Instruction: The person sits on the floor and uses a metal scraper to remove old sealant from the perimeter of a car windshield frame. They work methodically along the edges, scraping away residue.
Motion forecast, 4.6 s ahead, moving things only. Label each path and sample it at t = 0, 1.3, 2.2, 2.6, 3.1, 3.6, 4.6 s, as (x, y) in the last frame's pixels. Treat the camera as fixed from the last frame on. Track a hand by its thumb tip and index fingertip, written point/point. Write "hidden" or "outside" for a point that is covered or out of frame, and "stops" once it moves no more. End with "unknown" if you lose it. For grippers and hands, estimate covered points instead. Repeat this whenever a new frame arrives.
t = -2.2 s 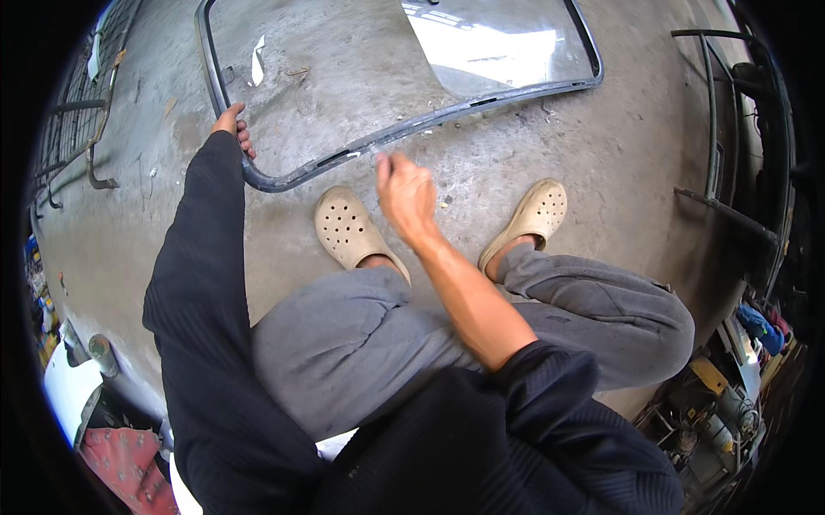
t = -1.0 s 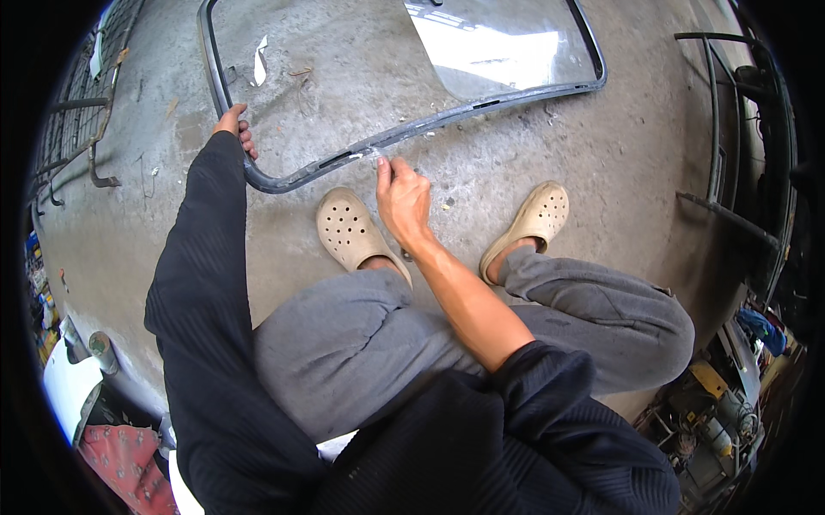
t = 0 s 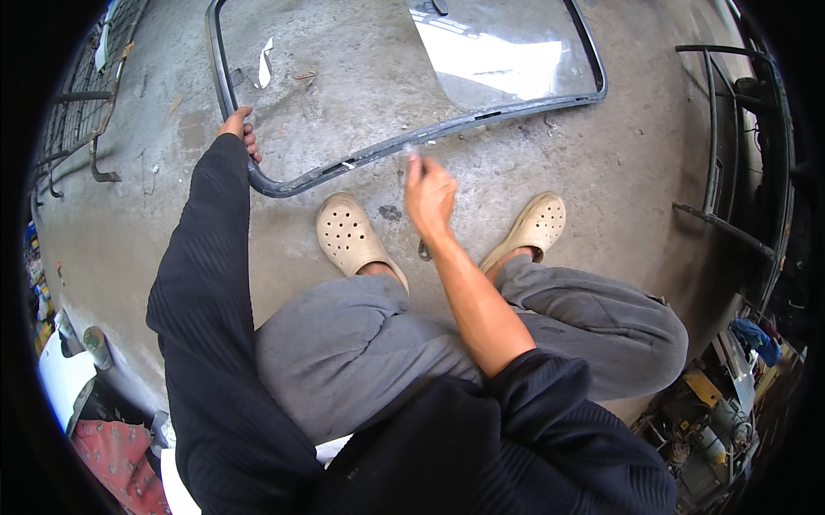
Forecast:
metal scraper knife with long dark handle: (416, 201) (438, 184) (444, 181) (452, 177) (442, 172) (371, 195) (458, 166)
right hand: (416, 153)/(420, 169) (426, 139)/(429, 155) (437, 129)/(443, 141) (440, 130)/(447, 141) (438, 126)/(445, 142) (366, 157)/(381, 168) (478, 114)/(487, 127)

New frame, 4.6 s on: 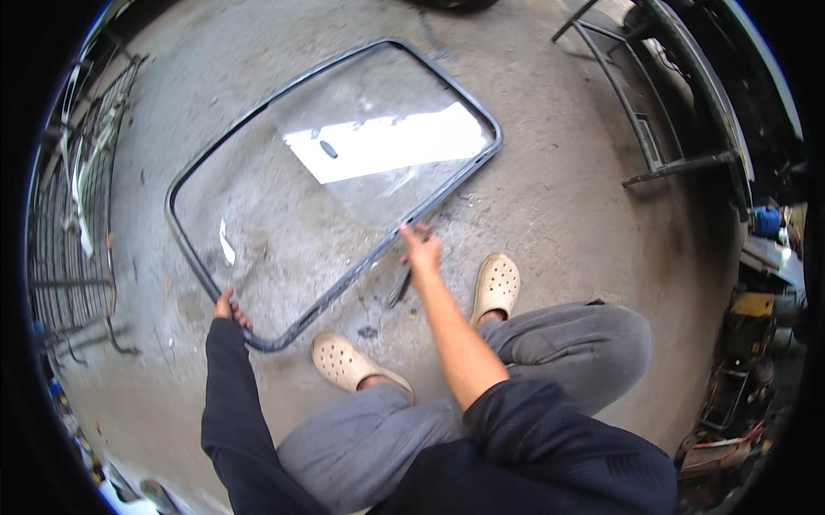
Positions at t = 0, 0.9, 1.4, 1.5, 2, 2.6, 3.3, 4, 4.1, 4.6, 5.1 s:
black window frame with sliding glass pane: (333, 180) (402, 171) (423, 155) (416, 155) (407, 170) (402, 180) (399, 187) (413, 205) (400, 194) (406, 172) (419, 171)
metal scraper knife with long dark handle: (405, 273) (562, 168) (646, 292) (615, 304) (513, 256) (492, 258) (488, 259) (485, 264) (480, 270) (491, 267) (510, 273)
left hand: (228, 283)/(232, 304) (417, 313)/(433, 310) (432, 257)/(444, 265) (408, 254)/(418, 263) (355, 241)/(362, 256) (337, 250)/(365, 254) (342, 241)/(366, 247) (347, 235)/(371, 242) (344, 239)/(368, 249) (348, 238)/(369, 249) (369, 241)/(390, 252)
right hand: (400, 225)/(416, 228) (540, 170)/(555, 174) (616, 248)/(624, 277) (597, 267)/(596, 292) (503, 223)/(497, 234) (462, 240)/(470, 242) (456, 246)/(464, 247) (457, 251)/(465, 253) (453, 257)/(462, 259) (460, 257)/(468, 260) (484, 257)/(494, 263)

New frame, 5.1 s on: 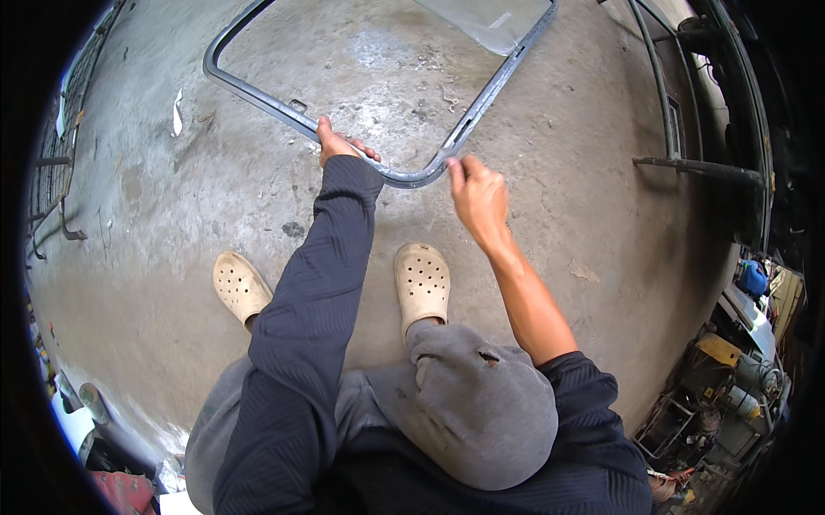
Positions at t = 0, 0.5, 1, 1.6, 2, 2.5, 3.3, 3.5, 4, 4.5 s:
black window frame with sliding glass pane: (393, 49) (400, 48) (400, 46) (410, 46) (409, 45) (453, 52) (476, 66) stops
metal scraper knife with long dark handle: (477, 191) (468, 218) (482, 206) (503, 191) (512, 190) (517, 223) (538, 248) (545, 239) (535, 233) (541, 241)
left hand: (314, 118)/(337, 137) (325, 128)/(351, 145) (326, 129)/(352, 148) (343, 131)/(364, 151) (343, 132)/(363, 152) (413, 162)/(451, 167) (339, 131)/(373, 148) (346, 138)/(379, 154) stops
right hand: (448, 160)/(459, 174) (441, 179)/(453, 192) (461, 173)/(470, 186) (479, 159)/(486, 170) (475, 164)/(483, 171) (530, 177)/(523, 177) (544, 212)/(536, 228) (543, 208)/(544, 217) (539, 206)/(539, 216) (545, 214)/(544, 221)

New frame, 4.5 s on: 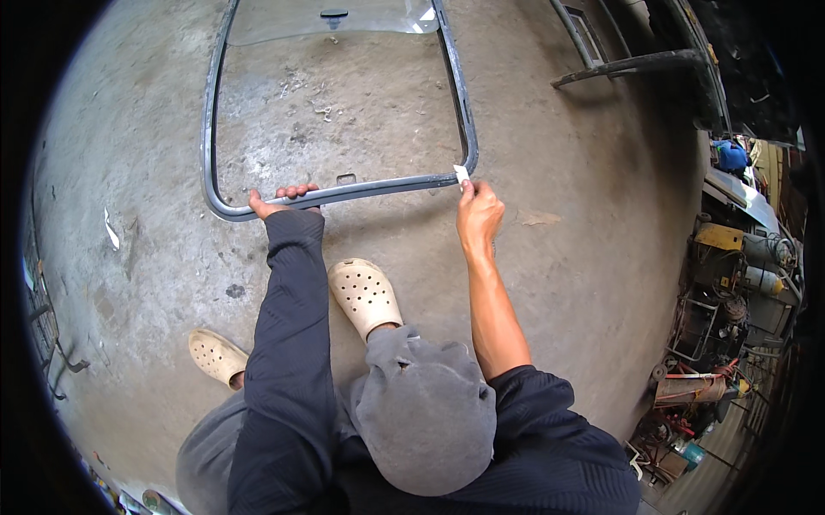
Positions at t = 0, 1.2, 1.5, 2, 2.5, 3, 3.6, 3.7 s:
black window frame with sliding glass pane: (335, 73) (335, 65) (340, 65) (384, 42) (394, 34) (437, 61) (454, 98) (448, 90)
metal scraper knife with long dark handle: (470, 210) (453, 211) (465, 209) (410, 228) (443, 212) (485, 263) (491, 308) (485, 302)
left hand: (249, 196)/(280, 197) (247, 195)/(277, 197) (249, 197)/(279, 198) (340, 188)/(363, 177) (226, 161)/(267, 154) (362, 156)/(372, 171) (302, 92)/(318, 103) (302, 86)/(313, 99)
right hand: (463, 181)/(467, 189) (448, 182)/(453, 189) (464, 181)/(465, 193) (418, 173)/(423, 176) (445, 159)/(437, 172) (503, 228)/(496, 229) (484, 269)/(493, 263) (481, 267)/(491, 261)

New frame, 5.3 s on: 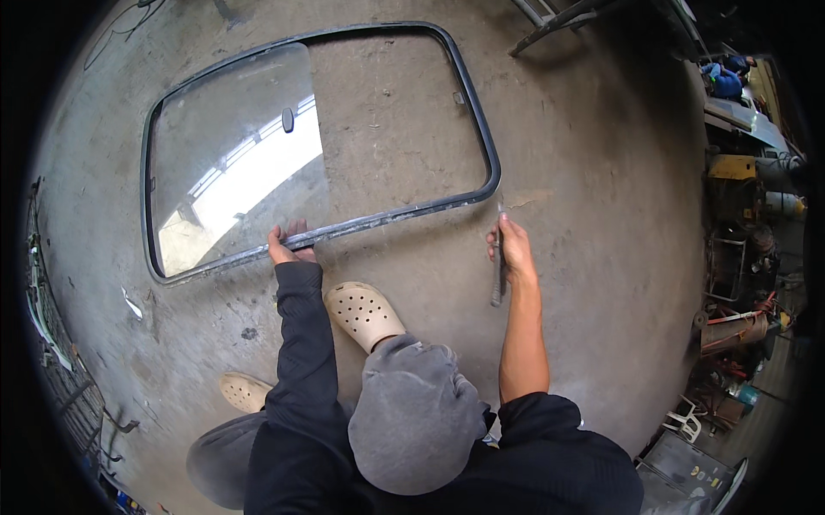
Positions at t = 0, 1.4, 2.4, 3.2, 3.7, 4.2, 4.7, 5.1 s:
metal scraper knife with long dark handle: (499, 255) (450, 228) (458, 226) (454, 228) (438, 235) (442, 234) (453, 232) (444, 240)
left hand: (271, 224)/(279, 228) (284, 217)/(295, 217) (295, 218)/(303, 221) (296, 220)/(304, 223) (295, 222)/(303, 223) (297, 222)/(305, 224) (302, 223)/(309, 226) (300, 234)/(311, 231)
right hand: (502, 213)/(490, 228) (443, 192)/(447, 201) (447, 190)/(451, 197) (441, 195)/(445, 203) (437, 199)/(440, 207) (437, 197)/(443, 208) stops

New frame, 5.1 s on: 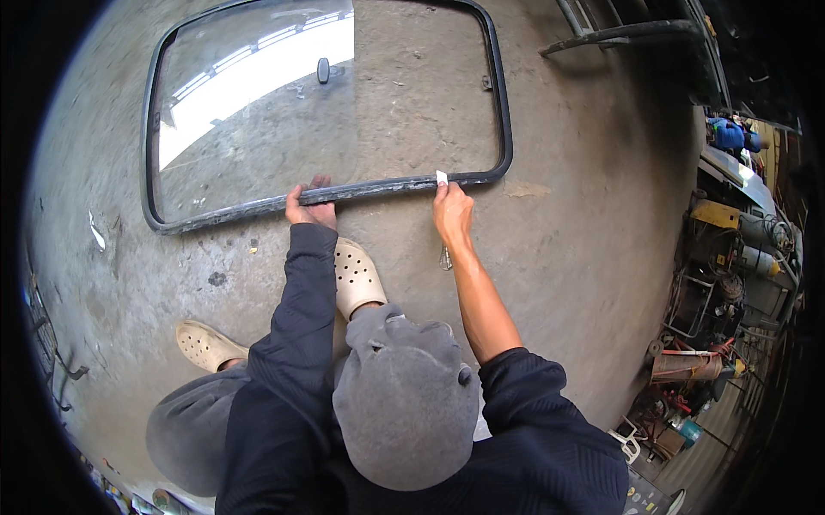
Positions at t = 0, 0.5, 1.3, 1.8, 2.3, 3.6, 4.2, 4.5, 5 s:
black window frame with sliding glass pane: (329, 99) (335, 97) stops
metal scraper knife with long dark handle: (443, 220) (422, 228) (505, 215) (498, 220) (500, 217) (495, 220) (491, 222) (477, 220) (485, 220)
right hand: (450, 180)/(453, 189) (422, 187)/(424, 196) (509, 181)/(508, 190) (508, 182)/(503, 193) (508, 181)/(502, 197) (502, 183)/(499, 198) (495, 184)/(493, 199) (485, 186)/(482, 201) (488, 185)/(484, 201)

